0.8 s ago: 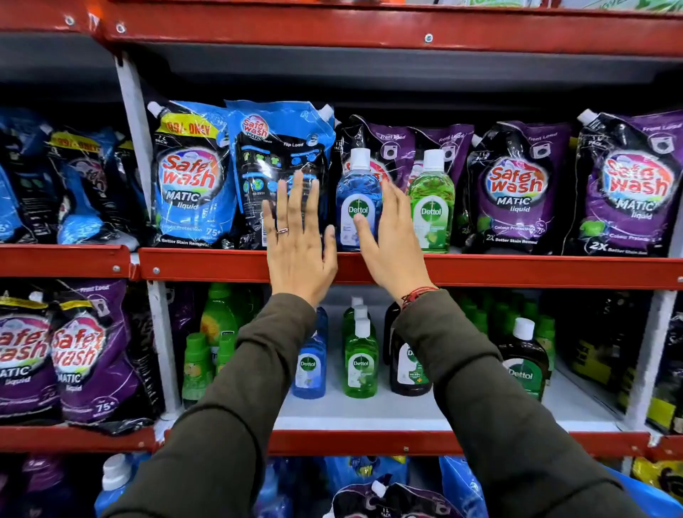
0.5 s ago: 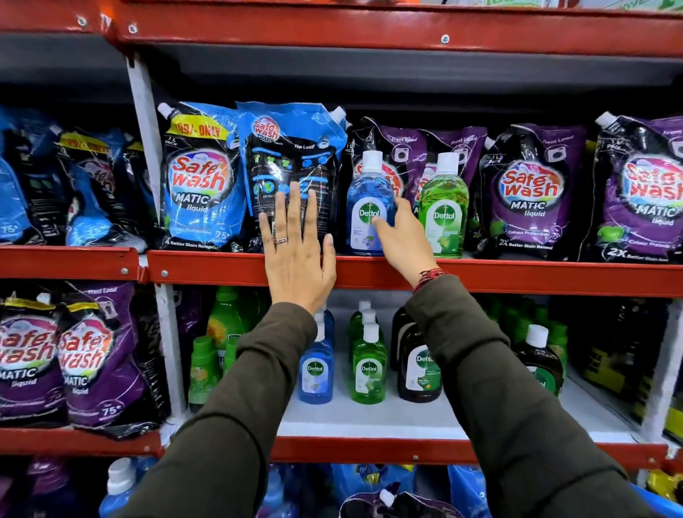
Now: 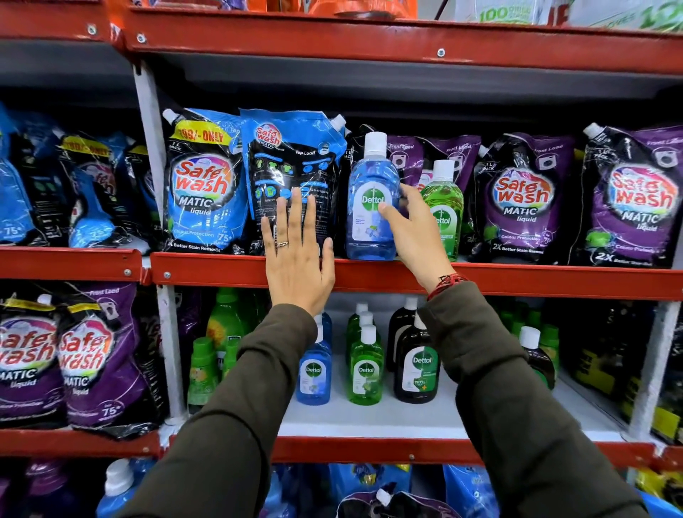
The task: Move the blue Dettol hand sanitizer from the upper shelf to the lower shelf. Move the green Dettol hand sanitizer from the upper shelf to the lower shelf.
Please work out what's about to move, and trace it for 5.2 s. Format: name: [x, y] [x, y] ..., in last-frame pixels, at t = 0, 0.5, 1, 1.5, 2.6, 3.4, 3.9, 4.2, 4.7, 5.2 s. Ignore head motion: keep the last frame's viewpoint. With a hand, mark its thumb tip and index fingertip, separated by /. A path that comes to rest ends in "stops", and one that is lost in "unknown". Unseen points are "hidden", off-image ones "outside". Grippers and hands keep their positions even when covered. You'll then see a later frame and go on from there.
blue Dettol bottle: [374, 203] [357, 291] [324, 385] [312, 390] hidden hidden [312, 388] stops
green Dettol bottle: [443, 214] [443, 214] [443, 214] [443, 214] [443, 214] [440, 204] [418, 297] [394, 363] [371, 389] [370, 389]
left hand: [325, 239]/[304, 198] [303, 318]/[296, 278] [290, 423]/[277, 391] [290, 428]/[275, 399] [386, 276]/[369, 235] [386, 276]/[370, 234] [365, 354]/[358, 313] [356, 414]/[348, 371] [357, 457]/[344, 416] [355, 458]/[345, 417]
right hand: [384, 204]/[390, 186] [368, 299]/[372, 273] [335, 395]/[342, 372] [323, 395]/[331, 374] [432, 237]/[460, 205] [445, 200]/[455, 185] [426, 301]/[434, 275] [402, 367]/[411, 342] [378, 393]/[386, 371] [377, 394]/[384, 370]

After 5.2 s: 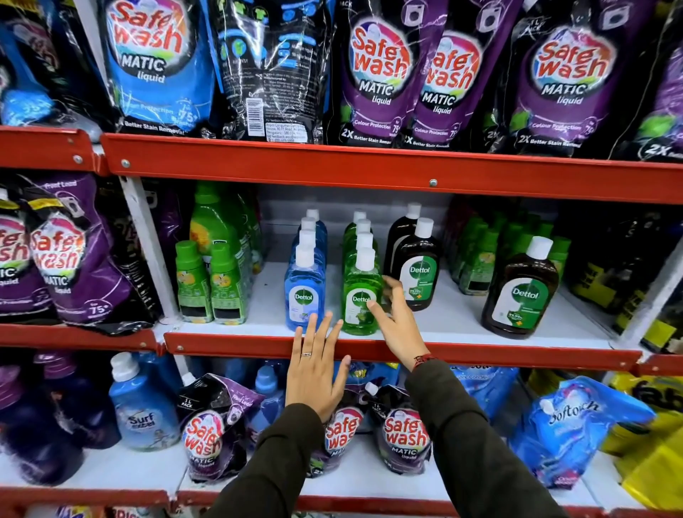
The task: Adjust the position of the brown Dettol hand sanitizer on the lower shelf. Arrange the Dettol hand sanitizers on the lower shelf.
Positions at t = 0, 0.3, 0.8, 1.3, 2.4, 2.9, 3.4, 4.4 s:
brown Dettol bottle: [521, 292] [521, 292] [528, 292] [473, 291] [435, 290] [433, 291] stops
left hand: [346, 357]/[336, 321] [345, 356]/[336, 322] [342, 355]/[336, 321] [344, 354]/[337, 322] [432, 310]/[401, 287] [430, 315]/[402, 286] [359, 295]/[343, 274] [292, 291]/[280, 269]
right hand: [369, 300]/[378, 278] [423, 289]/[435, 269] [507, 290]/[544, 292] [470, 302]/[488, 284] [452, 296]/[439, 290] [453, 299]/[458, 287] [388, 300]/[381, 285] [338, 310]/[334, 290]

